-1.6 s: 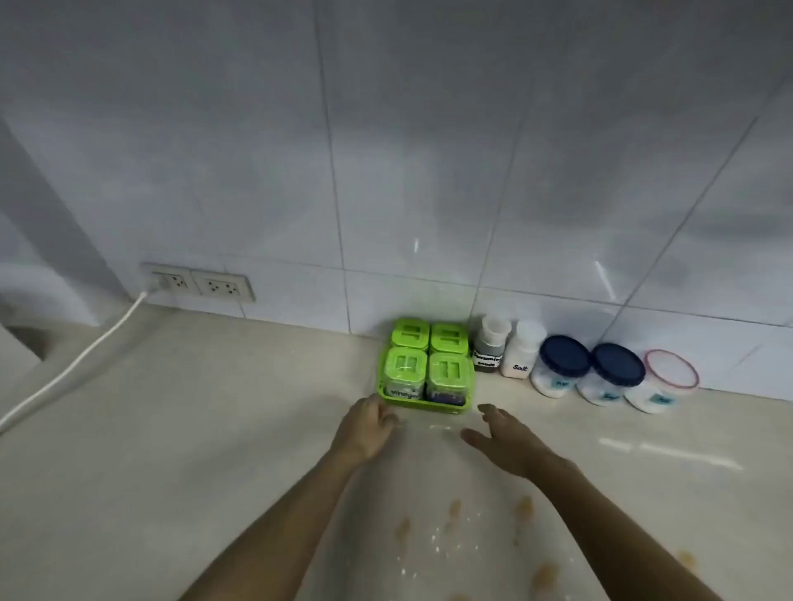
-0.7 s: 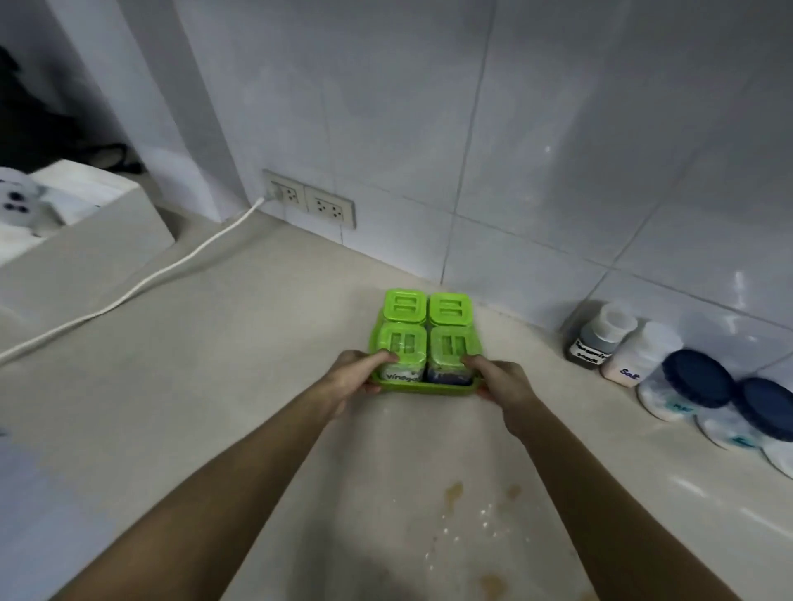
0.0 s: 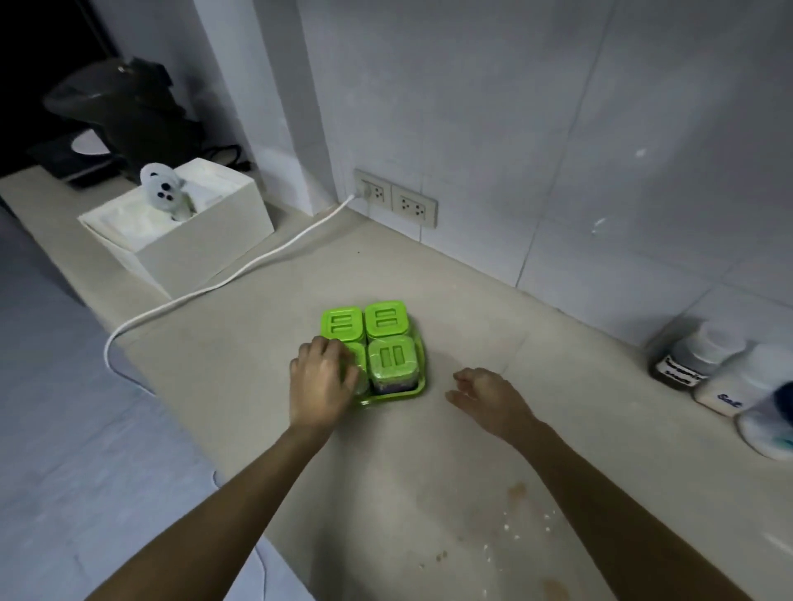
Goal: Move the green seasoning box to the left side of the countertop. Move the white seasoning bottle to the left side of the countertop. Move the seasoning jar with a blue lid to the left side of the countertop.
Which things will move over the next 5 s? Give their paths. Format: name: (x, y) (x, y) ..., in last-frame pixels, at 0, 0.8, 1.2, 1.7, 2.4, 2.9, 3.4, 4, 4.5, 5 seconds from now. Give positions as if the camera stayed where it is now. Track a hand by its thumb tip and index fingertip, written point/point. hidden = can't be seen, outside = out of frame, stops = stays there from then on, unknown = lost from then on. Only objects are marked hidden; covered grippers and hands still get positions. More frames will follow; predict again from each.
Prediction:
white-capped bottle of dark seasoning: (694, 357) (712, 362) (672, 365) (471, 327) (439, 317) (435, 310) stops
white salt bottle: (743, 380) (752, 380) (730, 378) (517, 328) (471, 314) stops
seasoning jar with blue lid: (771, 424) (771, 424) (771, 424) (771, 424) (771, 424) (771, 424) (782, 423) (638, 412) (461, 371) (454, 354)
seasoning jar with blue lid: outside outside outside outside outside outside outside (749, 439) (521, 379) (505, 363)
left hand: (351, 366)/(344, 363) (716, 364)/(736, 326) (675, 363)/(688, 331) (472, 324)/(478, 292) (451, 303)/(450, 271) (641, 410)/(648, 388) outside (691, 447)/(680, 393) (480, 387)/(471, 345) (467, 373)/(455, 337)
right hand: (448, 390)/(454, 379) (759, 398)/outside (730, 377)/(757, 348) (517, 324)/(528, 291) (486, 317)/(496, 274) outside/(790, 455) outside (756, 462)/outside (511, 398)/(536, 347) (495, 378)/(515, 337)

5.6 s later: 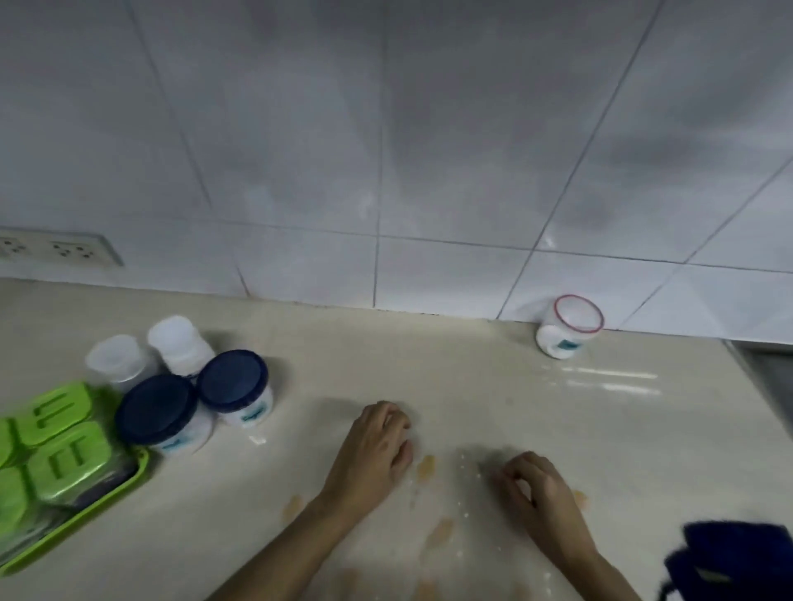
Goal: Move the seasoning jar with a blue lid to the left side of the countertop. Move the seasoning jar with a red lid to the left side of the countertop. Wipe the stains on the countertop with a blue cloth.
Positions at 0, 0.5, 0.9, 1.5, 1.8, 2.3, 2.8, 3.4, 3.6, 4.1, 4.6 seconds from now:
seasoning jar with red-rimmed lid: (569, 327) (553, 330) (548, 333) (483, 372) (300, 427) (227, 447) (210, 451) stops
dark blue cloth: (731, 564) (731, 564) (731, 564) (731, 564) (731, 564) (731, 564) (731, 564) (731, 564) outside outside outside
left hand: (406, 443)/(404, 435) (514, 383)/(504, 370) (515, 383)/(506, 368) (404, 424)/(407, 413) (207, 554)/(213, 536) (151, 595)/(157, 572) outside outside outside outside outside
right hand: (498, 473)/(502, 489) (562, 354)/(584, 314) (551, 340)/(573, 305) (470, 402)/(491, 346) (254, 480)/(291, 401) (170, 505)/(210, 425) outside outside outside outside outside

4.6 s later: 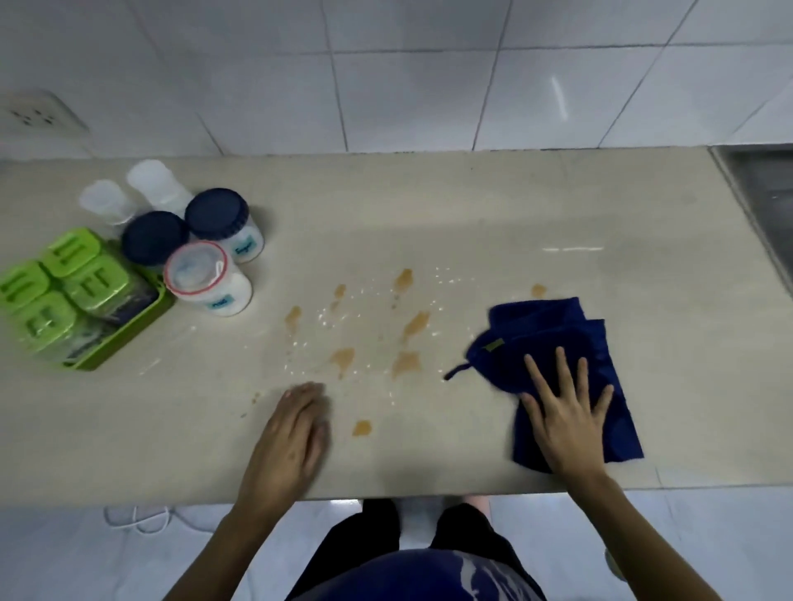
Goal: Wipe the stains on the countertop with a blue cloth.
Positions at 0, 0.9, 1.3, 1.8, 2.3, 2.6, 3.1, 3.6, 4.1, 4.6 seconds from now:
dark blue cloth: (554, 378) (411, 384) (310, 387) (296, 393) (383, 348) (291, 384) (425, 308) (386, 335) (307, 361) (423, 323)
left hand: (322, 424)/(324, 403) (204, 407)/(200, 377) (199, 408)/(194, 374) stops
right hand: (527, 390)/(533, 362) (363, 418)/(359, 373) (290, 416)/(287, 375) (257, 445)/(242, 407) (346, 372)/(345, 338) (253, 424)/(243, 386) (377, 329)/(389, 297) (359, 358)/(362, 325) (276, 397)/(277, 360) (373, 343)/(390, 314)

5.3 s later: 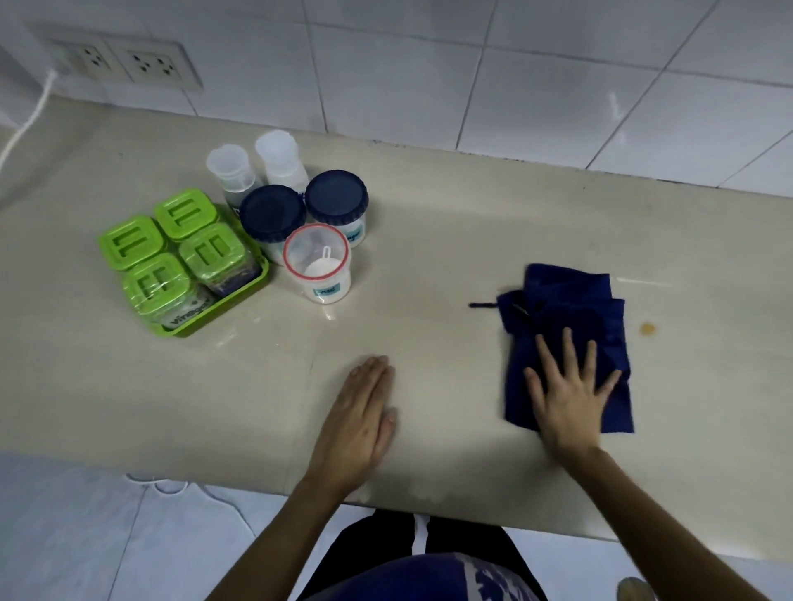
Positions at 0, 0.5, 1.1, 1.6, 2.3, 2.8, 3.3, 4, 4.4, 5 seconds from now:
dark blue cloth: (567, 347) (500, 378) (555, 404) (666, 361) (673, 347) (610, 357) (530, 371) (461, 394) (538, 390) (497, 384)
left hand: (394, 408)/(391, 369) (412, 412)/(401, 374) (465, 405)/(449, 369) (461, 406)/(446, 371) (460, 405)/(448, 368) (463, 406)/(448, 368) (462, 406)/(449, 367) (380, 407)/(371, 373) (300, 412)/(292, 383) (297, 413)/(290, 382)
right hand: (524, 372)/(536, 341) (477, 420)/(480, 379) (515, 446)/(516, 399) (608, 380)/(627, 344) (622, 367)/(643, 335) (602, 392)/(608, 353) (501, 421)/(508, 372) (427, 449)/(439, 397) (482, 429)/(505, 386) (461, 423)/(482, 382)

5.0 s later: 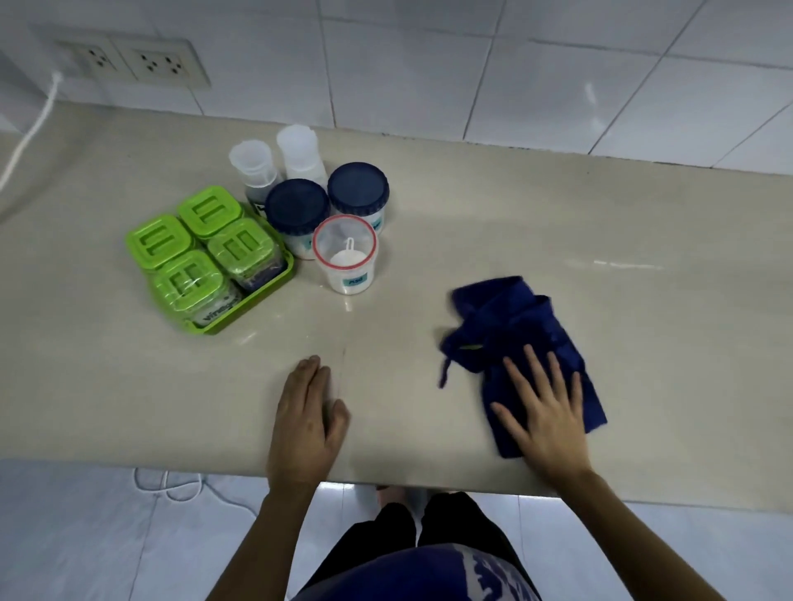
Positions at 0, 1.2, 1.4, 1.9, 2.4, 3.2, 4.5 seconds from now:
dark blue cloth: (525, 362) (414, 351) (578, 350) (500, 364) (551, 355) (613, 377) (590, 377)
left hand: (334, 401)/(323, 372) (333, 401)/(322, 373) (407, 390)/(392, 358) (465, 403)/(451, 370) (552, 387)/(532, 353) (619, 407)/(600, 374) (626, 415)/(604, 379)
right hand: (494, 401)/(509, 361) (414, 410)/(420, 363) (568, 388)/(589, 355) (526, 425)/(532, 377) (588, 411)/(592, 368) (706, 438)/(713, 396) (647, 443)/(652, 398)

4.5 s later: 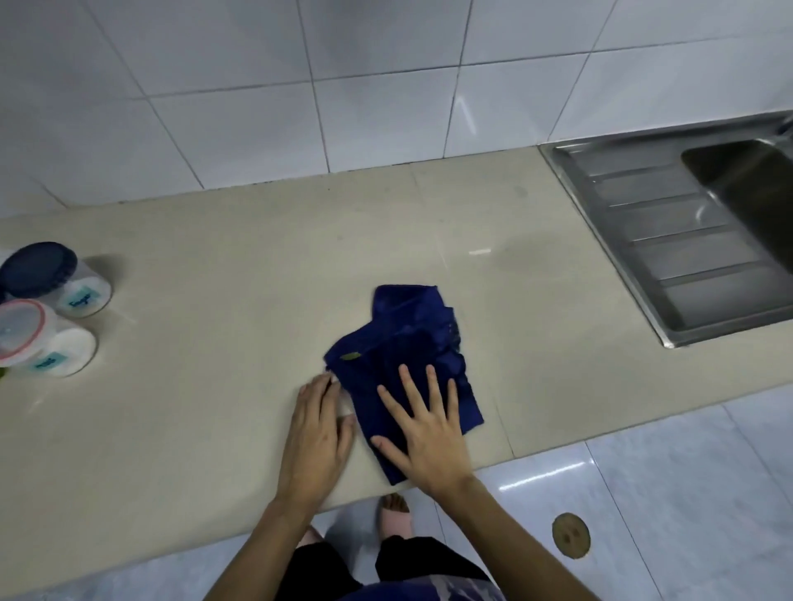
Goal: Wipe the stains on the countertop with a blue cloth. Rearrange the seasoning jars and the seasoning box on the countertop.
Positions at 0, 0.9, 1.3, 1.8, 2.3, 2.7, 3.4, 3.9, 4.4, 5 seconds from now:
seasoning jar with red-rimmed lid: (42, 338) (42, 338) (42, 338) (42, 338) (42, 338) (45, 338) (200, 274) (420, 168) (437, 155) hidden
dark blue cloth: (405, 374) (551, 358) (553, 341) (553, 341) (553, 341) (553, 341) (553, 341) (553, 341) (553, 341) hidden
left hand: (348, 414)/(336, 384) (387, 404)/(381, 379) (293, 420)/(293, 402) (102, 468)/(106, 452) (55, 448)/(60, 428) (50, 432)/(49, 414) (159, 375)/(157, 355) (315, 277)/(311, 265) (319, 275)/(309, 263) (186, 317)/(182, 296)
right hand: (374, 435)/(383, 388) (516, 389)/(527, 353) (450, 394)/(447, 385) (269, 417)/(270, 403) (152, 418)/(154, 399) outside/(9, 310) (164, 299)/(177, 256) (403, 176)/(423, 149) (424, 163)/(442, 138) (293, 238)/(277, 208)

